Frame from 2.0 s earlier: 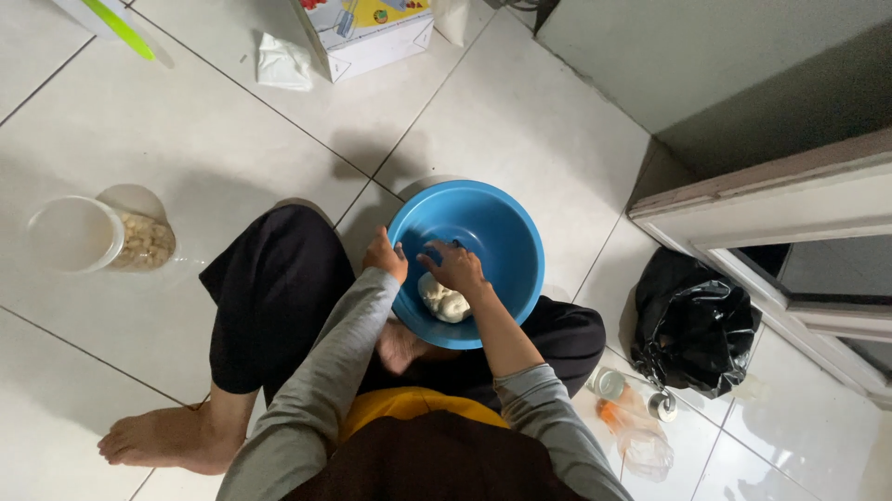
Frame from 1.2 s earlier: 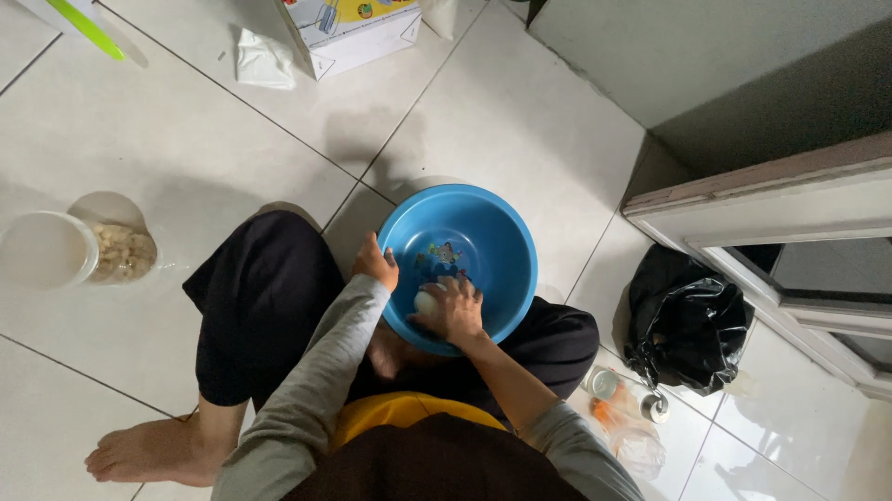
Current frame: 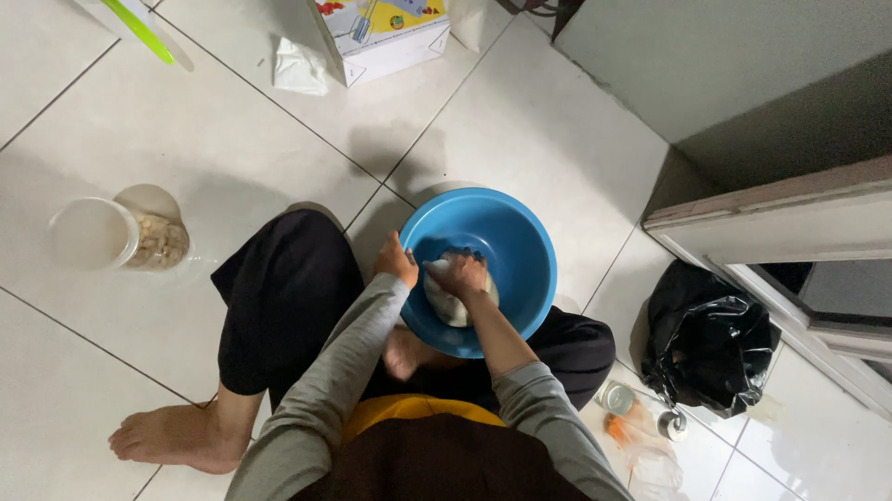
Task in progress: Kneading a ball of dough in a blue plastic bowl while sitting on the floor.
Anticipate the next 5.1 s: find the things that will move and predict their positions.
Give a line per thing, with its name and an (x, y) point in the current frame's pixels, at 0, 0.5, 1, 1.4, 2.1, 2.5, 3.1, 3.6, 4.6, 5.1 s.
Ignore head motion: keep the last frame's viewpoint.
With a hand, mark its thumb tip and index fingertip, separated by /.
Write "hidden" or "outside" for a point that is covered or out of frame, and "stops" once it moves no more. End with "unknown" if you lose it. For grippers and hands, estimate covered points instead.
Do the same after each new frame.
ball of white dough: (460, 292) (476, 314) (485, 277) (453, 290) (456, 266) (458, 257) (455, 295) (451, 295) (450, 290) (474, 300)
right hand: (423, 264)/(449, 259) (485, 294)/(483, 293) (533, 259)/(515, 261) (442, 281)/(457, 270) (436, 238)/(452, 245) (454, 222)/(470, 226) (469, 299)/(466, 281) (421, 303)/(434, 292) (428, 275)/(431, 254) (470, 296)/(491, 278)

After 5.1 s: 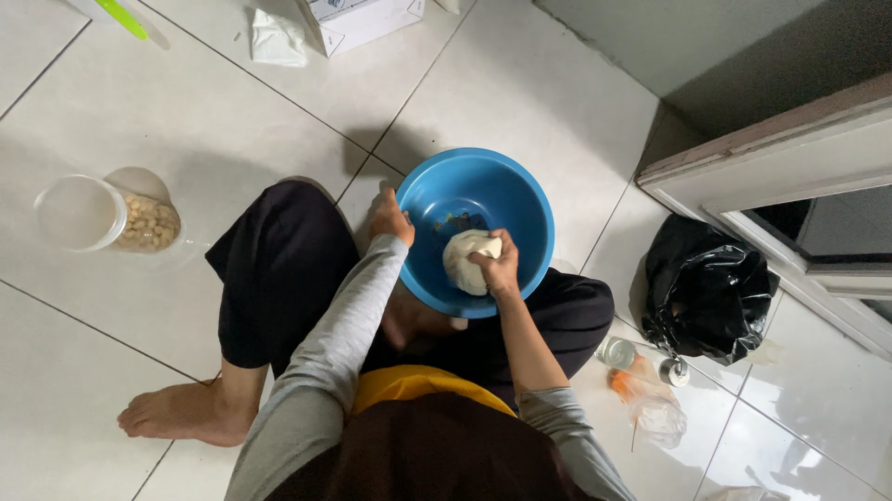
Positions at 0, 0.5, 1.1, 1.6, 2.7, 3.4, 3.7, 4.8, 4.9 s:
ball of white dough: (471, 260) (457, 232) (450, 242) (449, 228) (448, 240) (463, 265) (461, 261) (457, 234) (458, 240)
right hand: (467, 256)/(487, 237) (456, 243)/(486, 251) (440, 249)/(459, 259) (442, 204)/(450, 227) (430, 195)/(437, 198) (472, 294)/(480, 278) (471, 271)/(475, 271) (458, 215)/(470, 208) (459, 219)/(467, 221)

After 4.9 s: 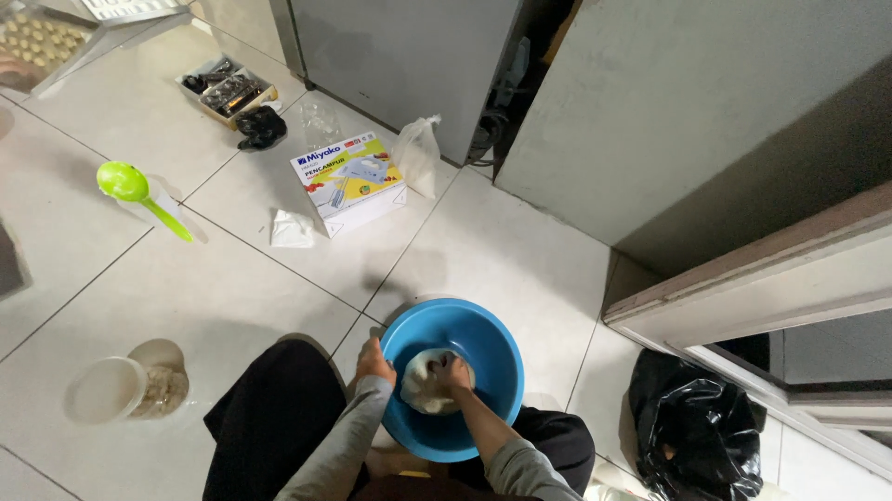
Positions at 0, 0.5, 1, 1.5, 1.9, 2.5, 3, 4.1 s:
ball of white dough: (435, 381) (435, 393) (434, 389) (437, 379) (436, 378) (463, 372) (450, 366) (425, 367)
right hand: (434, 361)/(442, 362) (431, 391)/(443, 379) (442, 388)/(440, 361) (410, 391)/(430, 360) (430, 374)/(446, 344) (481, 372)/(470, 367) (463, 365)/(466, 365) (436, 357)/(434, 356)

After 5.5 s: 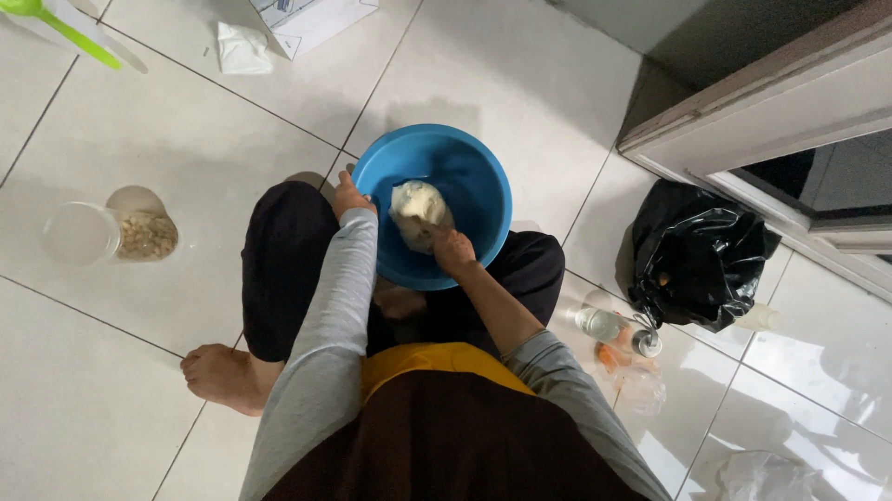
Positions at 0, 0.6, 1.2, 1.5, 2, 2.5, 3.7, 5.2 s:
ball of white dough: (420, 214) (425, 218) (425, 224) (428, 220) (430, 242) (449, 243) (460, 226) (433, 223)
blue plastic bowl: (431, 207) (448, 211) (448, 210) (452, 208) (448, 222) (451, 230) (453, 222) (432, 205)
left hand: (361, 194)/(345, 177) (373, 198)/(358, 180) (375, 207)/(361, 182) (382, 205)/(365, 175) (405, 158)/(398, 141) (398, 176)/(383, 162) (401, 173)/(387, 156) unknown
right hand: (429, 236)/(422, 226) (418, 240)/(420, 236) (433, 202)/(438, 199) (396, 196)/(406, 198) (426, 267)/(433, 265) (449, 255)/(454, 239) (469, 206)/(488, 195) (429, 227)/(449, 204)

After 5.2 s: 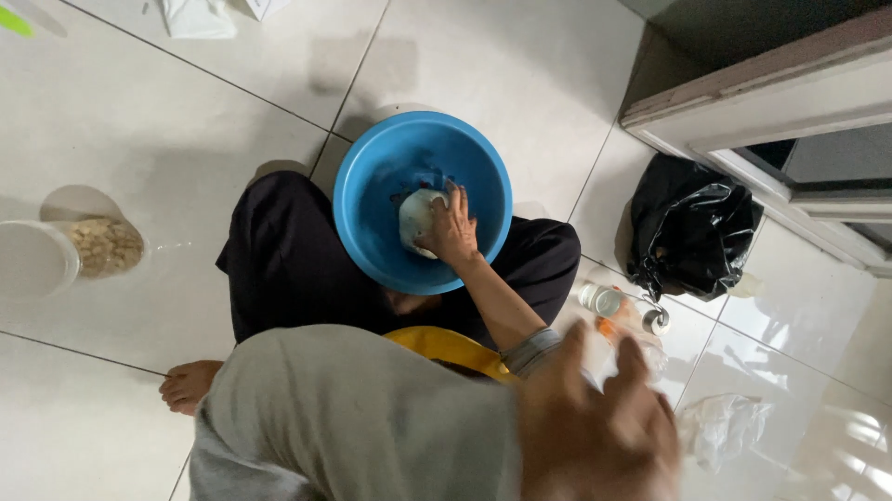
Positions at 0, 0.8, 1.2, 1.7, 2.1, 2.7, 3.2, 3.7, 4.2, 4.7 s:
ball of white dough: (424, 223) (435, 215) (450, 219) (435, 203) (434, 231) (444, 221) (445, 224) (426, 230) (428, 249) (420, 232)
blue plastic bowl: (422, 203) (437, 213) (441, 216) (437, 204) (439, 214) (437, 210) (441, 214) stops
right hand: (420, 228)/(441, 200) (426, 208)/(449, 181) (455, 202)/(468, 199) (430, 209)/(438, 205) (438, 248)/(446, 244) (454, 242)/(457, 238) (467, 222)/(475, 230) (414, 204)/(423, 207) (430, 267)/(430, 259) (411, 229)/(414, 214)

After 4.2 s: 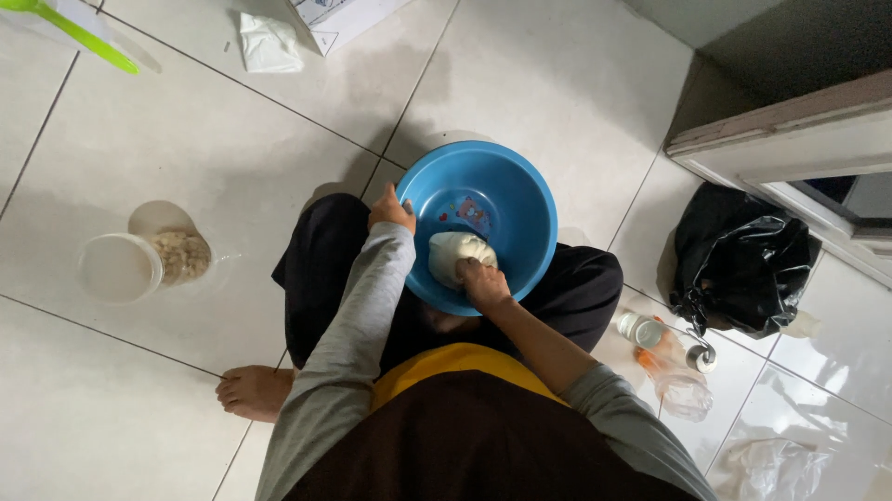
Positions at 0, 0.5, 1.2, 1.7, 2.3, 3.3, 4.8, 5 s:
ball of white dough: (460, 259) (452, 242) (456, 244) (468, 260) (473, 257) (474, 217) (468, 263) (469, 256)
right hand: (461, 276)/(461, 268) (444, 239)/(447, 225) (443, 206)/(443, 205) (454, 262)/(462, 263) (486, 278)/(490, 273) (466, 215)/(468, 199) (461, 285)/(476, 278) (464, 278)/(473, 277)

